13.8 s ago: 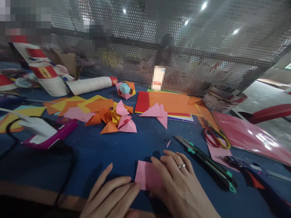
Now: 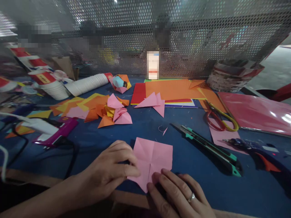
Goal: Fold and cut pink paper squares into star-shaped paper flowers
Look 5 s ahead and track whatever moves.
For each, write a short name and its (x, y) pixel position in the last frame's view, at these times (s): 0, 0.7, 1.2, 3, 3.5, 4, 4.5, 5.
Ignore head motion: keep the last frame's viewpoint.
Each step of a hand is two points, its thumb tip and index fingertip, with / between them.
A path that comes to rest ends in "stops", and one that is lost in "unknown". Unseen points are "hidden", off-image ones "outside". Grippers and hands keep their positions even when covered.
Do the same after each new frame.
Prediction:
pink paper square: (151, 162) (155, 160) (156, 160) (155, 157) (154, 157) (152, 157) (150, 158) (150, 159)
left hand: (129, 165)/(142, 178) (150, 162)/(149, 168) (149, 167)/(148, 169) (145, 157)/(137, 155) (135, 146)/(133, 142) (139, 189)/(153, 179) (136, 192)/(147, 181) (134, 192)/(144, 191)

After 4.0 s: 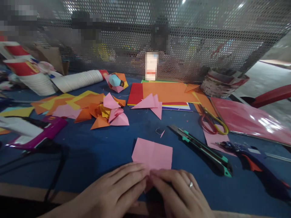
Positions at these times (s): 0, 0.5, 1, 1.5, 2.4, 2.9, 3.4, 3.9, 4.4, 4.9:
pink paper square: (151, 160) (149, 161) (148, 162) (148, 161) (148, 160) (149, 161) (149, 161) (149, 162) (161, 173) (157, 171)
left hand: (139, 196)/(152, 184) (135, 199)/(145, 186) (132, 198)/(142, 196) (135, 200)/(143, 191) (136, 209)/(150, 189) (132, 195)/(150, 187) unknown
right hand: (163, 184)/(152, 170) (157, 168)/(160, 171) (160, 166)/(158, 173) (159, 165)/(158, 174) (158, 167)/(158, 173) (154, 173)/(159, 163) (171, 164)/(167, 157) (170, 154)/(163, 140) (187, 186)/(168, 181) (170, 198)/(159, 195)

